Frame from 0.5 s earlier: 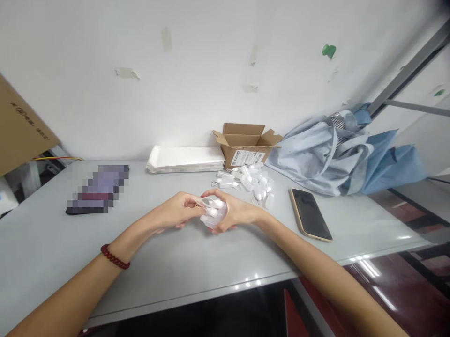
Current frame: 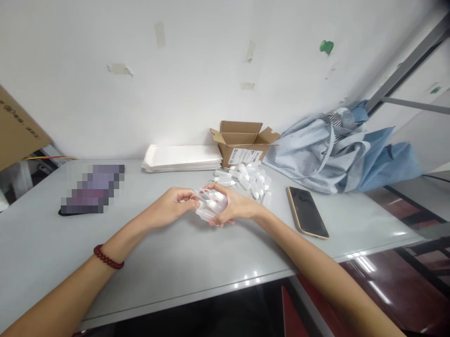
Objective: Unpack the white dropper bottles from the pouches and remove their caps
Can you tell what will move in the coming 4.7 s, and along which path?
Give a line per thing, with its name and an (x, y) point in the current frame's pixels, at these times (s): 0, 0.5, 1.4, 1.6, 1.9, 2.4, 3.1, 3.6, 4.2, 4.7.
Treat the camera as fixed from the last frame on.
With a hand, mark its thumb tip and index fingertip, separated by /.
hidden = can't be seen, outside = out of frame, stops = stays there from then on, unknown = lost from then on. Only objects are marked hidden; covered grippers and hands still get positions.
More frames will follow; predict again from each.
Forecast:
handful of white bottle caps: hidden hidden hidden hidden (175, 193) (187, 200) (186, 200) (186, 200) (187, 203) (175, 195)
left hand: (202, 203)/(199, 211) (202, 201)/(191, 214) (204, 208)/(199, 215) (196, 194)/(190, 203) (191, 186)/(189, 191) (206, 202)/(205, 205) (204, 195)/(196, 211) (205, 201)/(199, 210) (204, 203)/(198, 210) (192, 184)/(190, 192)
right hand: (211, 227)/(202, 196) (210, 230)/(204, 198) (212, 231)/(203, 201) (213, 226)/(206, 197) (210, 215)/(211, 189) (209, 219)/(211, 199) (214, 209)/(211, 203) (213, 210)/(212, 205) (210, 213)/(207, 206) (210, 212)/(209, 201)

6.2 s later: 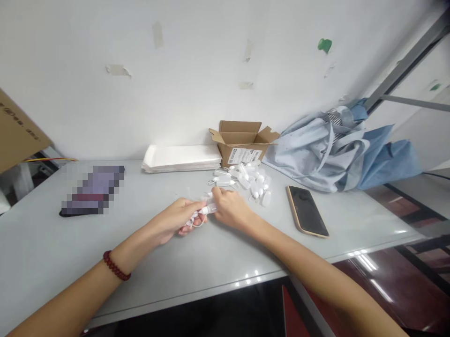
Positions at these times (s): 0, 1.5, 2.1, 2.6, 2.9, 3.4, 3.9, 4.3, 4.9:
bunch of white dropper bottles: (209, 207) (206, 207) (206, 209) (204, 210) (203, 213) stops
handful of white bottle caps: (191, 221) hidden (186, 204) (187, 203) hidden hidden hidden hidden hidden
left hand: (210, 201)/(201, 221) (199, 194)/(194, 198) (203, 205)/(200, 205) (205, 201)/(198, 211) (205, 204)/(189, 210) (201, 205)/(188, 213) (201, 202)/(188, 213) (201, 199)/(187, 210) (202, 200)/(193, 209)
right hand: (218, 206)/(215, 199) (216, 208)/(209, 199) (213, 210)/(207, 200) (214, 208)/(207, 204) (213, 204)/(208, 205) (208, 207)/(205, 205) stops

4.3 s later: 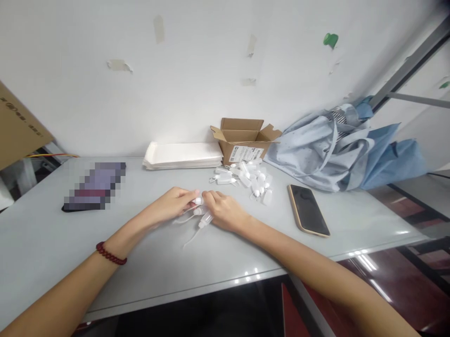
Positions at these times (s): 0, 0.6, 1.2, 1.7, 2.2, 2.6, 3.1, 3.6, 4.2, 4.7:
bunch of white dropper bottles: (203, 213) (205, 213) (207, 205) (210, 200) (210, 200) (216, 189) (216, 194) (218, 190) (223, 180) (219, 197)
bunch of thin white cap tethers: hidden hidden hidden hidden hidden hidden (195, 205) (200, 210) (192, 218) (191, 219)
left hand: (201, 196)/(188, 208) (203, 197)/(194, 206) (173, 176)/(172, 176) (159, 182)/(151, 167) (164, 178)/(157, 173) (190, 208)/(188, 205) (192, 175)/(201, 199) (217, 203)/(198, 216) (206, 198)/(194, 217) (201, 193)/(188, 210)
right hand: (208, 206)/(205, 203) (211, 206)/(206, 201) (215, 206)/(207, 198) (216, 205)/(210, 194) (215, 204)/(210, 193) (208, 199)/(214, 192) (215, 194)/(212, 185) (222, 184)/(211, 181) (218, 189)/(222, 180) (216, 207)/(212, 199)

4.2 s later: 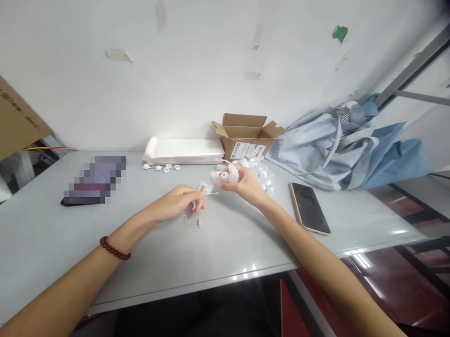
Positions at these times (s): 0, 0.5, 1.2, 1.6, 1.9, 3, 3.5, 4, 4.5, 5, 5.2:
bunch of white dropper bottles: (226, 176) (221, 193) (218, 194) (241, 168) (242, 167) (266, 151) (248, 161) (231, 177) (232, 180) (235, 185) (235, 185)
bunch of white dropper bottles: hidden hidden hidden (225, 174) (225, 174) (225, 174) (231, 177) (208, 192) (203, 187) (201, 191) (203, 194)
bunch of thin white cap tethers: (194, 213) (193, 214) (202, 216) (194, 215) (196, 216) hidden (194, 168) stops
left hand: (208, 193)/(196, 212) (203, 189)/(190, 206) (216, 197)/(205, 208) (200, 201)/(192, 211) (206, 231)/(207, 201) (207, 169)/(205, 163) (229, 184)/(228, 179) (217, 196)/(215, 199) (211, 178)/(215, 184) (204, 179)/(208, 177) (210, 181)/(217, 182)
right hand: (221, 185)/(225, 177) (218, 203)/(214, 195) (222, 189)/(213, 191) (244, 172)/(236, 167) (245, 170)/(238, 165) (262, 158)/(263, 146) (246, 167)/(244, 156) (235, 183)/(224, 170) (216, 183)/(212, 176) (212, 195)/(202, 180) (213, 193)/(200, 181)

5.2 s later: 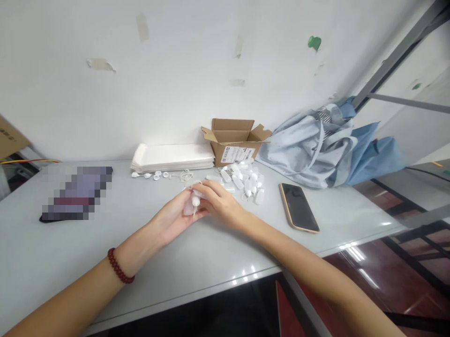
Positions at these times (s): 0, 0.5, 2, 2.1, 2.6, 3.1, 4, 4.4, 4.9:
bunch of white dropper bottles: (193, 201) (199, 191) (193, 197) (194, 197) (192, 199) (194, 209) (192, 198) stops
left hand: (199, 188)/(206, 188) (202, 184)/(211, 193) (202, 184)/(204, 192) (204, 186)/(206, 197) (185, 174)/(197, 179) (192, 179)/(195, 183) (201, 189)/(198, 200) stops
right hand: (203, 199)/(189, 188) (207, 187)/(208, 181) (195, 199)/(197, 189) (194, 201)/(195, 194) (194, 206)/(197, 209) (187, 231)/(183, 221) (235, 169)/(236, 159) (243, 171)/(243, 168) (243, 179)/(242, 178)

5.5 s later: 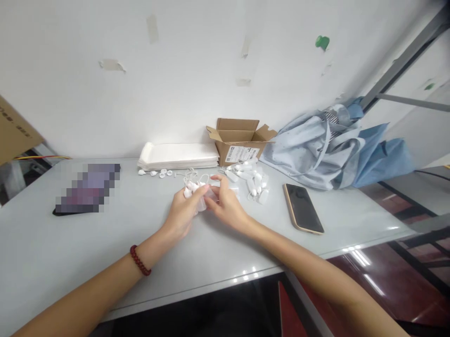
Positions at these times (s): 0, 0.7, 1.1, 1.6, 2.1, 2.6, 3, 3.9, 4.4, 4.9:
bunch of white dropper bottles: (200, 195) (209, 199) (212, 194) (213, 193) (211, 195) (214, 193) (211, 192) (209, 195) stops
left hand: (209, 186)/(209, 186) (221, 203)/(217, 185) (218, 201)/(209, 178) (200, 192)/(194, 204) (203, 187)/(201, 191) (204, 190)/(206, 192) (199, 182)/(200, 189) (204, 188)/(200, 193) (199, 189)/(194, 199) (205, 196)/(202, 202)
right hand: (207, 200)/(208, 183) (199, 221)/(201, 206) (204, 210)/(209, 199) (206, 207)/(209, 198) (204, 209)/(207, 199) (205, 206)/(209, 198) (204, 205)/(210, 198) (203, 207)/(202, 199) stops

